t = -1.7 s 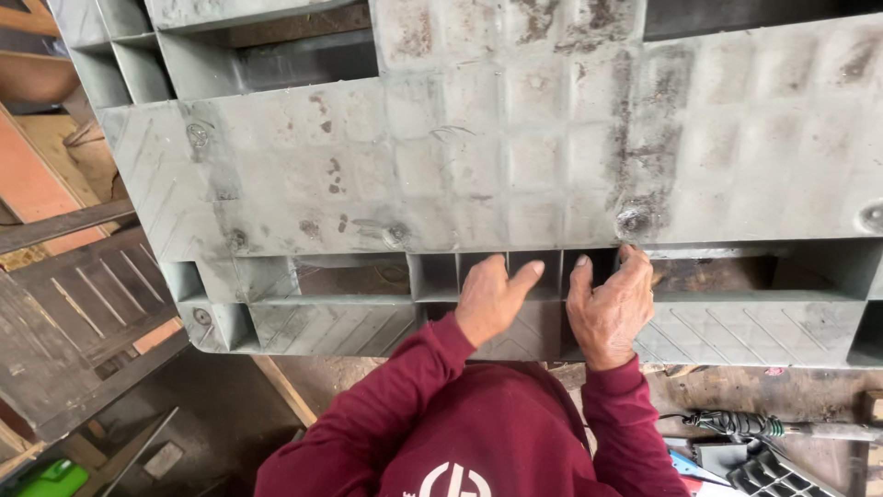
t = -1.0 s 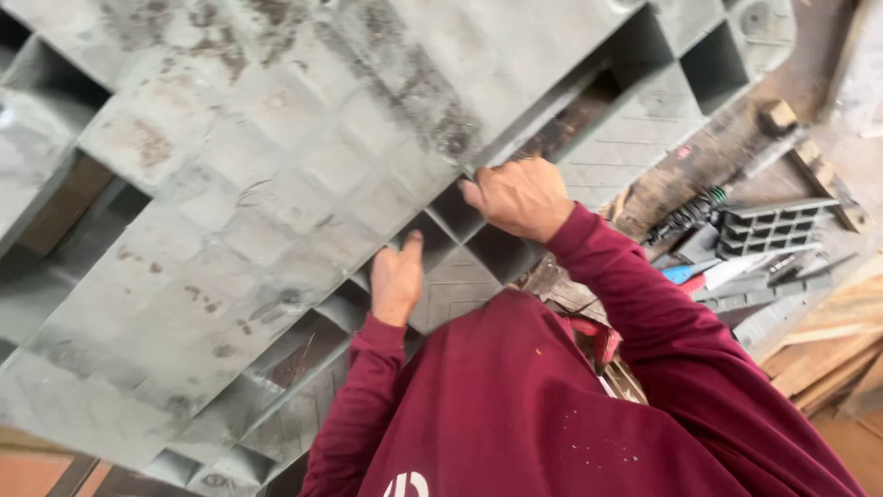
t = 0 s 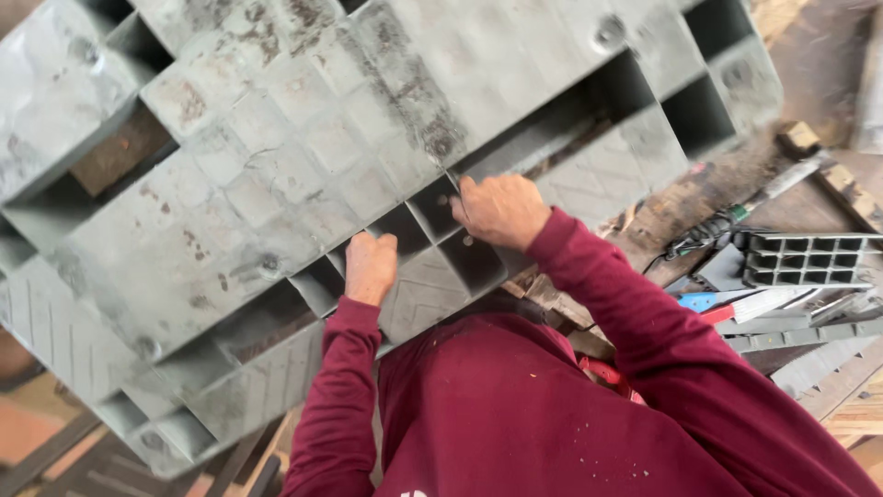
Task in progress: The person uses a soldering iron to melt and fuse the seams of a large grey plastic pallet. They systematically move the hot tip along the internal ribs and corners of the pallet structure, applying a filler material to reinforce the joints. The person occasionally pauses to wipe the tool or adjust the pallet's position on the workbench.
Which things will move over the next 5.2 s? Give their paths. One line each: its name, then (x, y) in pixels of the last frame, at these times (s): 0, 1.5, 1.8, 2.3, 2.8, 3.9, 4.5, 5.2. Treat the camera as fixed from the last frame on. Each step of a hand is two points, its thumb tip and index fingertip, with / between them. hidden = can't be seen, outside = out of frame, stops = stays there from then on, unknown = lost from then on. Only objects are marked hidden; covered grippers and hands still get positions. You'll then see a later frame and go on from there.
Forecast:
large grey plastic pallet: (304, 159) (307, 117) (247, 140) (189, 95) (148, 78) (173, 7) outside (244, 39)
left hand: (386, 237)/(379, 251) (186, 250)/(225, 254) (166, 237)/(201, 215) (128, 239)/(168, 203) (82, 216)/(133, 184) outside (218, 110)/(207, 60) (245, 144)/(263, 98)
right hand: (454, 202)/(478, 197) (425, 232)/(452, 219) (326, 242)/(329, 227) (64, 95)/(99, 94) (36, 69)/(87, 68) unknown

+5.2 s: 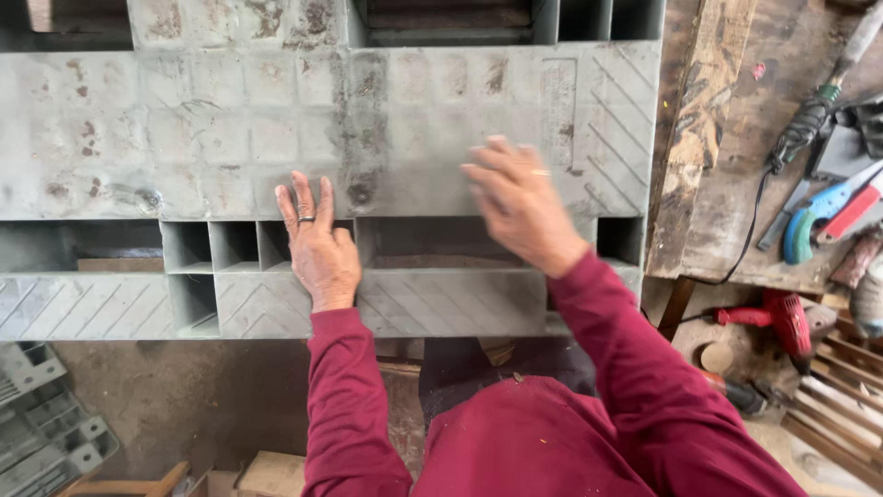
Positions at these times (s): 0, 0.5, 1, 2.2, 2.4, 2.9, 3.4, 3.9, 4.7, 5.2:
large grey plastic pallet: (290, 138) (332, 148) (347, 150) (369, 227) (374, 236) (289, 185) (167, 161) (257, 204) (362, 182) (366, 155)
left hand: (332, 232)/(327, 181) (581, 159)/(565, 129) (548, 143)/(552, 125) (490, 279)/(498, 267) (509, 299)/(518, 285) (539, 308)/(538, 281) (489, 201)/(480, 172) (478, 159)/(465, 131) (495, 286)/(494, 284) (354, 387)/(338, 394)
right hand: (480, 193)/(469, 172) (567, 225)/(558, 187) (588, 276)/(579, 254) (601, 260)/(593, 253) (601, 273)/(592, 266) (571, 321)/(564, 307) (515, 243)/(497, 219) (509, 93)/(527, 51) (500, 92)/(495, 40) (431, 263)/(428, 267)

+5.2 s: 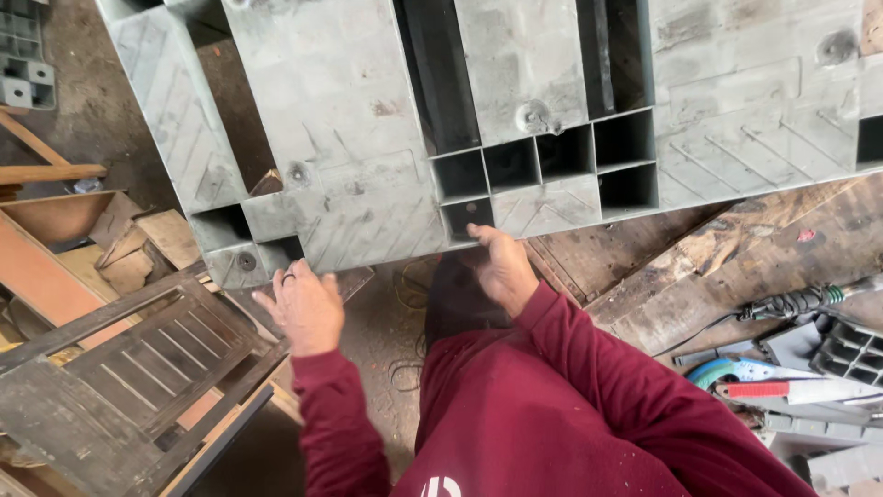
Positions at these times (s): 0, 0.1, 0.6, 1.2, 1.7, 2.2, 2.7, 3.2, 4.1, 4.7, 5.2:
large grey plastic pallet: (497, 83) (506, 85) (481, 106) (430, 91) (407, 95) stops
green-handled soldering iron: (832, 294) (832, 294) (832, 294) (832, 294) (832, 294) (832, 294) outside outside outside outside outside
small dirty grey rag: hidden hidden hidden hidden hidden hidden hidden outside outside outside (779, 324)
left hand: (333, 270)/(316, 264) (379, 247)/(360, 234) (532, 163)/(533, 131) (521, 163)/(533, 115) (636, 261)/(677, 229) (791, 380)/(845, 363) (806, 360)/(828, 354) outside outside outside (728, 325)/(768, 303)
right hand: (474, 224)/(468, 225) (477, 221)/(469, 224) (571, 165)/(575, 141) (569, 149)/(570, 134) (674, 231)/(691, 214) (810, 362)/(865, 385) (810, 368)/(834, 370) (813, 365)/(818, 364) (829, 375)/(830, 363) (809, 390)/(819, 380) (787, 334)/(786, 316)

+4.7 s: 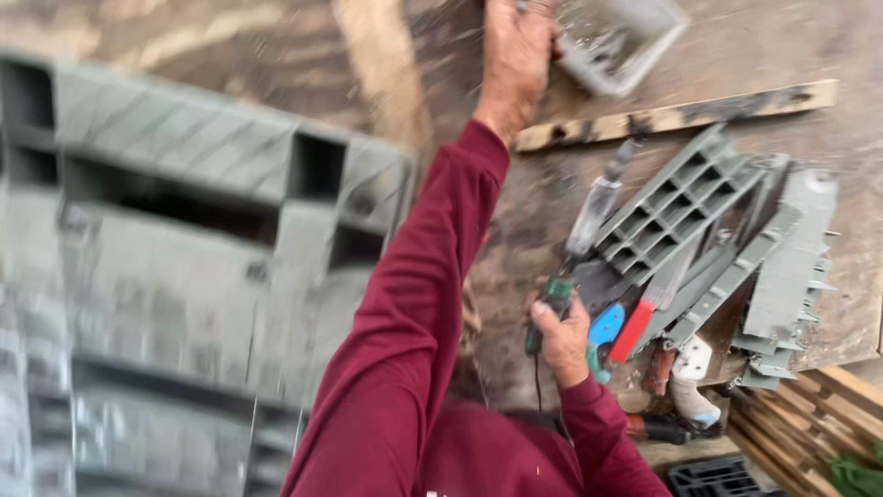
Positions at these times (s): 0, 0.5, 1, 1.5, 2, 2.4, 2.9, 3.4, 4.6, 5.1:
green-handled soldering iron: (577, 251) (471, 295) (392, 362) (419, 425) (397, 368) (400, 359) (371, 458) (354, 451) (332, 433) (335, 435)
small dirty grey rag: (555, 41) (315, 444) outside (108, 496) (134, 474) (153, 459) (60, 477) (65, 472) (74, 465) (74, 465)
left hand: outside (347, 431)/(323, 413) (137, 489)/(130, 478) (141, 479)/(136, 465) (203, 459)/(197, 455) (168, 453)/(159, 450) (122, 443)/(72, 427) (127, 440)/(78, 428) (122, 430)/(95, 425) (121, 431)/(94, 422)
right hand: (536, 303)/(542, 278) (413, 356)/(416, 329) (315, 469)/(329, 432) outside/(340, 490) (341, 496)/(350, 455) (373, 489)/(385, 439) outside/(344, 481) outside/(311, 479) outside/(286, 470) outside/(294, 474)

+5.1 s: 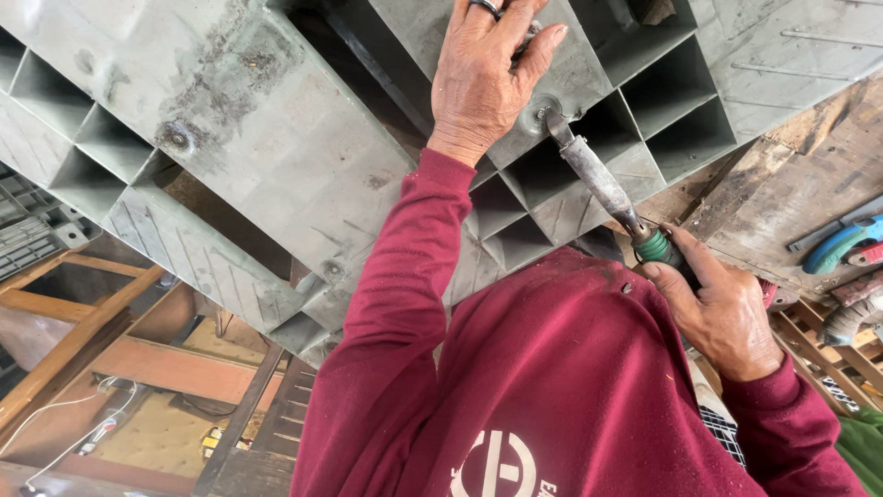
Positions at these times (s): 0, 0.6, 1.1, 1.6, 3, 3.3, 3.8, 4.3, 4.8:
green-handled soldering iron: (618, 206) (635, 207) (640, 202) (641, 208) (642, 206) (639, 206) (632, 209) (631, 213) (652, 194)
left hand: (564, 31)/outside (564, 29)/(543, 1) (562, 28)/(535, 17) (565, 28)/(532, 29) (556, 22)/(529, 34) (557, 22)/(529, 35) (563, 24)/(537, 26) (569, 39)/(545, 19) (569, 38)/(550, 33)
right hand: (652, 268)/(673, 224) (671, 269)/(695, 228) (676, 263)/(702, 216) (676, 270)/(697, 229) (675, 266)/(702, 227) (669, 265)/(695, 230) (657, 263)/(674, 227) (658, 266)/(672, 232) (691, 250)/(705, 213)

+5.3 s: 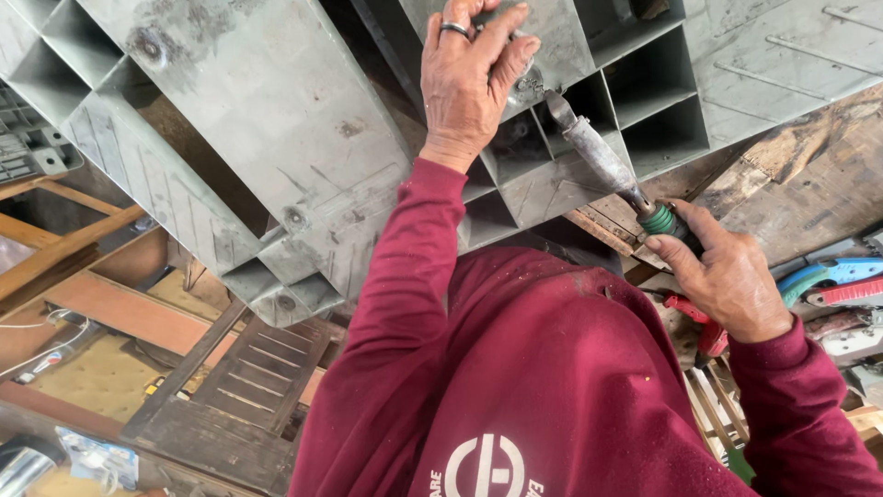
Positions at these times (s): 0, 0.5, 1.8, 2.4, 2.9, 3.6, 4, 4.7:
green-handled soldering iron: (624, 181) (641, 199) (619, 196) (610, 207) (590, 204) (588, 216) (587, 215) (580, 212)
right hand: (652, 239)/(669, 206) (664, 252)/(682, 218) (640, 258)/(664, 225) (613, 271)/(631, 248) (585, 263)/(610, 253) (586, 277)/(606, 260) (585, 272)/(601, 262) (575, 267)/(592, 257)

